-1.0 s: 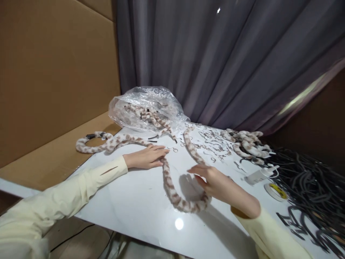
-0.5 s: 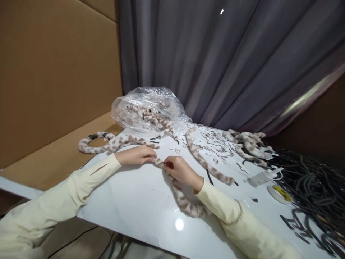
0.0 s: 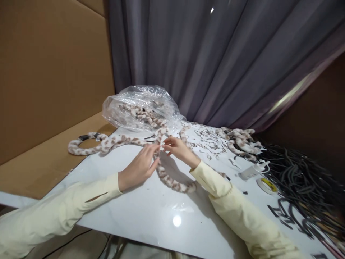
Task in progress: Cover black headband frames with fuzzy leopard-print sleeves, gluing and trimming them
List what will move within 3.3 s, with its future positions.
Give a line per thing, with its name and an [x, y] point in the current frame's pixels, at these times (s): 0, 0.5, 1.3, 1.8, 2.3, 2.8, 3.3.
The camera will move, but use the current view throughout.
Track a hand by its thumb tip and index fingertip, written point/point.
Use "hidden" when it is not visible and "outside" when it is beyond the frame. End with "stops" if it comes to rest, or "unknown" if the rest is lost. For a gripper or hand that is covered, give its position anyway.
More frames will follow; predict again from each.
fuzzy leopard-print sleeve on headband frame: [163, 175] [167, 178] [159, 166] [160, 167] [161, 174] stops
left hand: [160, 161]/[163, 152] [165, 178]/[164, 178] [157, 165]/[155, 170] [159, 149]/[157, 155] [161, 154]/[159, 158] [158, 157]/[159, 162] [154, 157]/[161, 153]
right hand: [163, 145]/[162, 146] [170, 185]/[171, 176] [161, 168]/[158, 170] [159, 163]/[158, 164] [159, 162]/[157, 168] [159, 162]/[157, 169] [159, 163]/[158, 170]

